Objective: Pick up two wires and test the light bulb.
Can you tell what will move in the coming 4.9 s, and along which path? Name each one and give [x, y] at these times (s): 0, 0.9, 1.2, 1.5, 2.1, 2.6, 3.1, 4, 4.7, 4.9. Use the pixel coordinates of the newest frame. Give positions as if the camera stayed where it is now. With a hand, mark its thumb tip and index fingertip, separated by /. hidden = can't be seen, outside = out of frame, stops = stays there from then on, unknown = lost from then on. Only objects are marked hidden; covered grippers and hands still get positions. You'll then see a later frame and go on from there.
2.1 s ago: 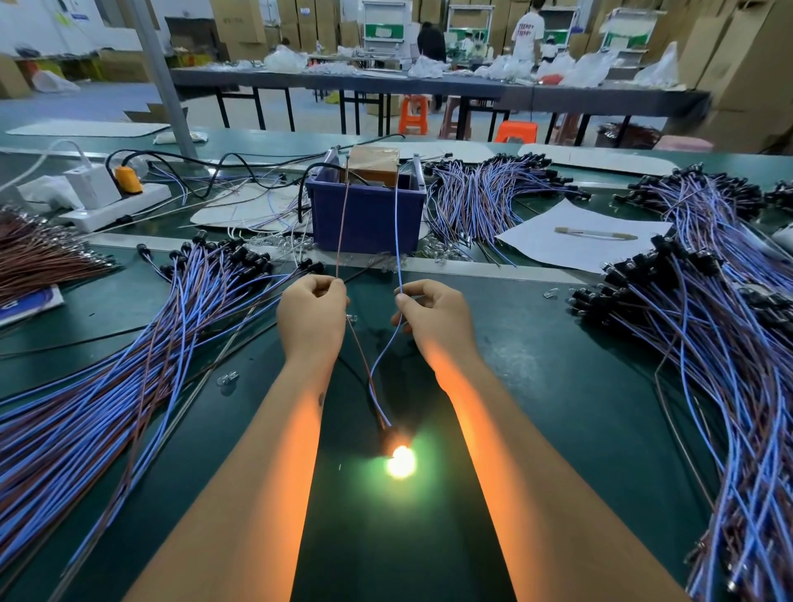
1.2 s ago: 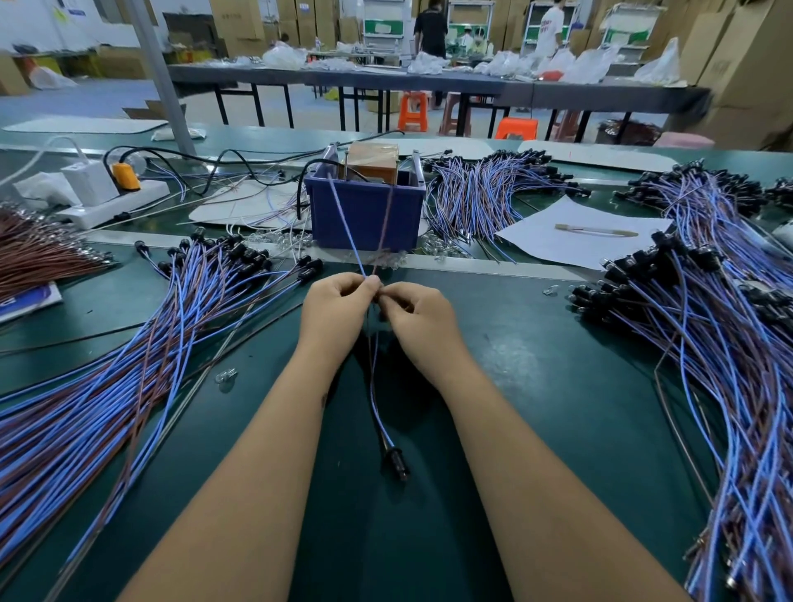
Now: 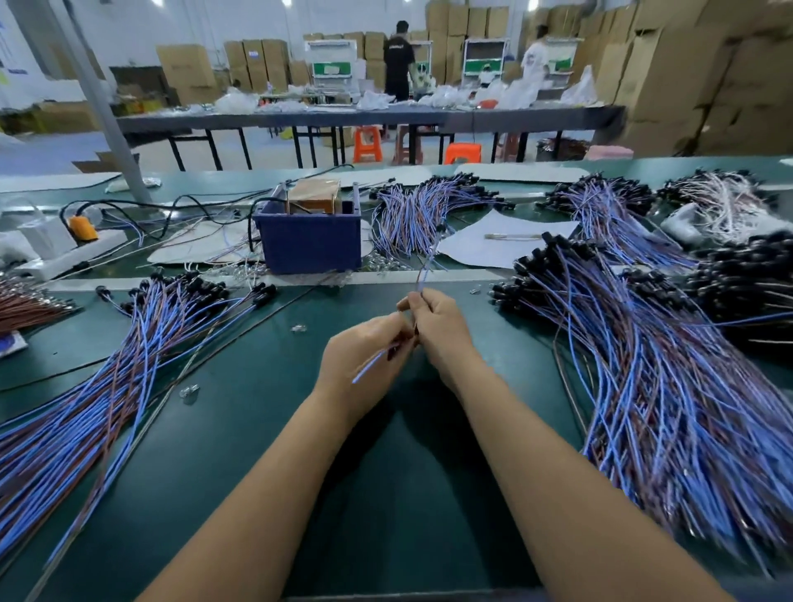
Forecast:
bulb socket with blue and brown wires: [403, 329] [590, 323] hidden hidden hidden hidden hidden hidden hidden hidden
bulb socket with blue and brown wires: hidden hidden hidden hidden [237, 311] [379, 338] [338, 350] [322, 344] [320, 339] [319, 338]
left hand: [412, 338]/[407, 338] [535, 347]/[557, 340] [372, 326]/[386, 317] [243, 319]/[240, 295] [246, 281]/[253, 277] [363, 292]/[381, 327] [313, 297]/[326, 297] [293, 295]/[304, 297] stops
right hand: [411, 295]/[400, 310] [578, 284]/[587, 268] [399, 315]/[401, 300] [333, 321]/[329, 319] [332, 318]/[321, 324] [361, 289]/[348, 300] [330, 296]/[328, 295] [349, 292]/[345, 282] stops

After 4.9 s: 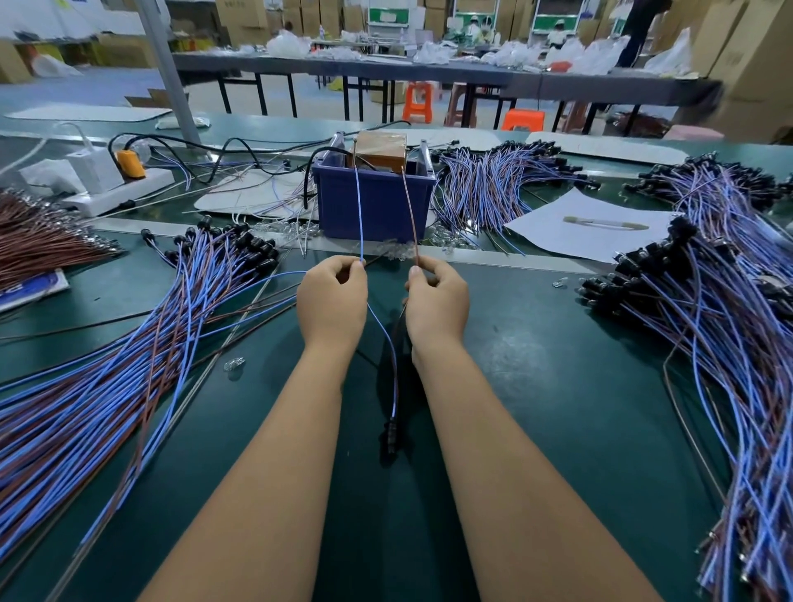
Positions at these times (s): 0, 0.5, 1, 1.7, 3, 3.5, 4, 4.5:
bulb socket with blue and brown wires: [377, 318] [371, 319] [367, 318] [367, 320] [347, 312] [387, 278] [574, 360] [651, 374]
left hand: [354, 260]/[365, 266] [342, 261]/[359, 268] [330, 262]/[346, 266] [331, 262]/[344, 267] [327, 249]/[333, 267] [388, 264]/[391, 260] [541, 366]/[596, 366] [647, 401]/[640, 380]
right hand: [417, 269]/[410, 258] [416, 269]/[410, 257] [419, 270]/[414, 257] [420, 270]/[413, 258] [336, 298]/[334, 264] [424, 263]/[407, 278] [576, 310]/[567, 329] [648, 315]/[635, 290]

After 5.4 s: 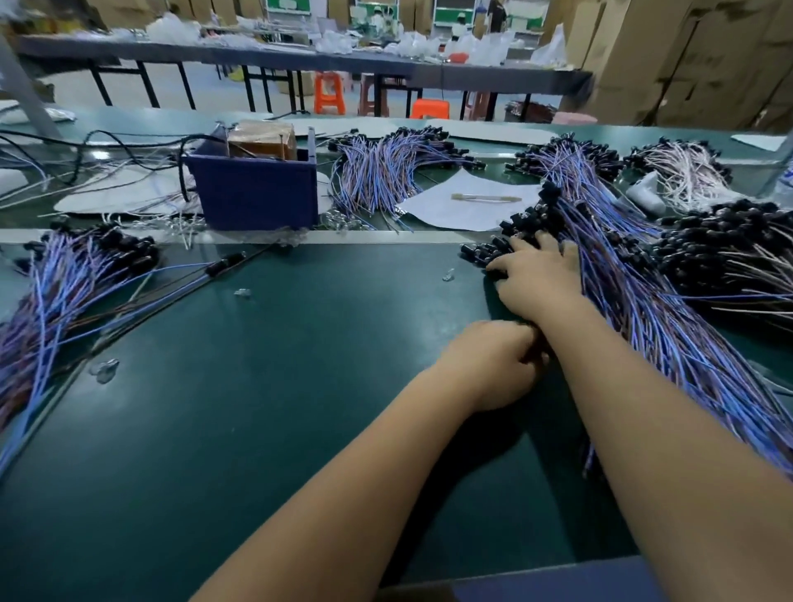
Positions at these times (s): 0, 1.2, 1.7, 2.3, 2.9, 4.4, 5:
bulb socket with blue and brown wires: hidden [173, 278] [250, 266] [272, 313] [313, 315] [336, 322] [331, 324]
left hand: [537, 352]/[530, 348] [202, 252]/[208, 252] [292, 232]/[300, 219] [348, 385]/[365, 390] [284, 263]/[267, 290] [292, 276]/[267, 290] [269, 283]/[260, 300]
right hand: [508, 276]/[486, 262] [298, 275]/[283, 269] [292, 240]/[268, 256] [250, 290]/[253, 292] [287, 281]/[300, 284] [323, 247]/[322, 253] [314, 248]/[309, 254]

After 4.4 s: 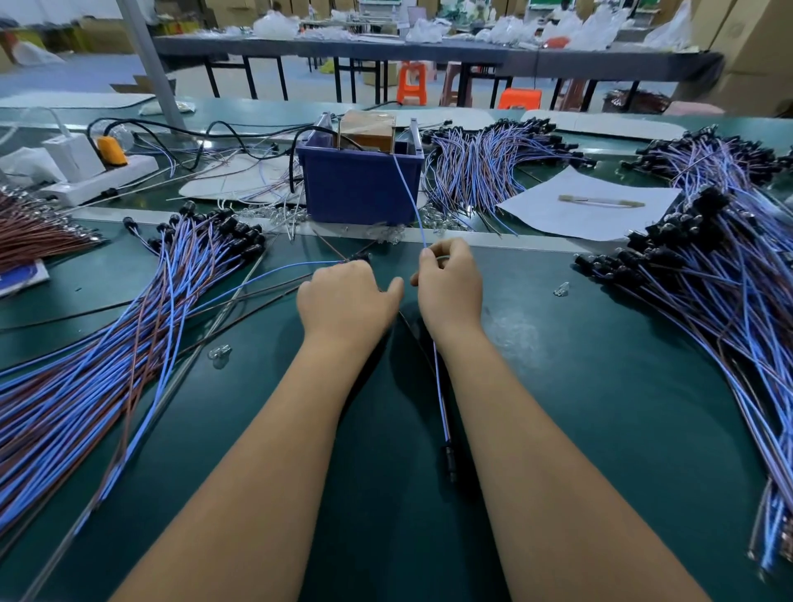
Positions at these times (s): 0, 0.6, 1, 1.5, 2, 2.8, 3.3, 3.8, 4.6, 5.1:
bulb socket with blue and brown wires: [432, 329] [428, 331] [416, 326] [412, 309] [413, 318] [408, 312] [409, 312] [408, 312] [368, 295] [377, 240]
left hand: [392, 277]/[365, 288] [368, 282]/[358, 299] [363, 265]/[373, 252] [387, 258]/[380, 235] [338, 252]/[332, 233] [331, 247]/[327, 227] [336, 247]/[332, 227] [336, 248]/[331, 227] [351, 234]/[356, 239] [312, 228]/[314, 238]
right hand: [427, 248]/[426, 255] [418, 249]/[414, 256] [421, 245]/[419, 245] [407, 244]/[402, 249] [430, 245]/[421, 231] [423, 254]/[416, 225] [423, 255]/[413, 224] [422, 255]/[411, 226] [382, 271]/[375, 217] [441, 230]/[424, 226]

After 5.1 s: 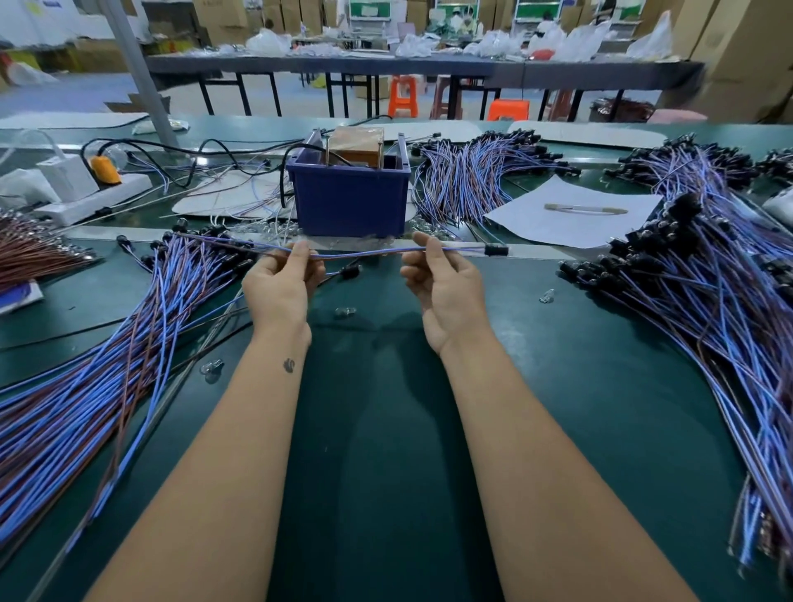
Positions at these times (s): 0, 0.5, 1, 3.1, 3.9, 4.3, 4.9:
bulb socket with blue and brown wires: [365, 253] [556, 302] [761, 348] hidden hidden hidden hidden
bulb socket with blue and brown wires: [238, 304] [238, 304] [238, 304] [396, 301] [377, 294] [353, 307] [336, 322]
left hand: [302, 243]/[304, 253] [533, 308]/[529, 309] [680, 407]/[728, 404] [379, 249]/[385, 257] [378, 267]/[386, 249] [350, 258]/[361, 248] [324, 263]/[336, 254]
right hand: [427, 242]/[410, 238] [582, 229]/[556, 247] [750, 260]/[774, 232] unknown

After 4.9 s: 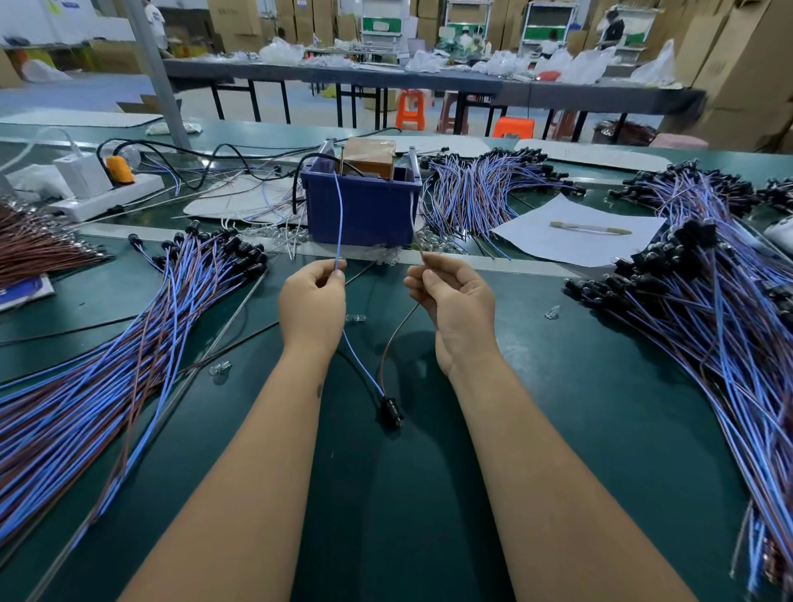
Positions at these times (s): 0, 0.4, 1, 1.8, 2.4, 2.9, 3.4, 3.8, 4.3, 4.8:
bulb socket with blue and brown wires: [343, 329] [344, 329] [346, 335] [345, 337] [345, 332] [361, 318] [371, 282] [397, 292] [526, 348] outside
left hand: [334, 270]/[346, 262] [338, 275]/[351, 267] [342, 276]/[356, 269] [345, 278]/[362, 276] [346, 276]/[363, 273] [369, 263]/[383, 276] [336, 266]/[335, 267] [371, 289]/[367, 289] [517, 333]/[504, 333] [732, 454]/outside
right hand: [424, 276]/[420, 258] [438, 276]/[435, 262] [433, 284]/[424, 263] [424, 285]/[415, 265] [432, 278]/[425, 256] [380, 286]/[375, 283] [359, 290]/[354, 270] [451, 261]/[425, 272] [553, 264]/[524, 289] [752, 290]/[762, 303]

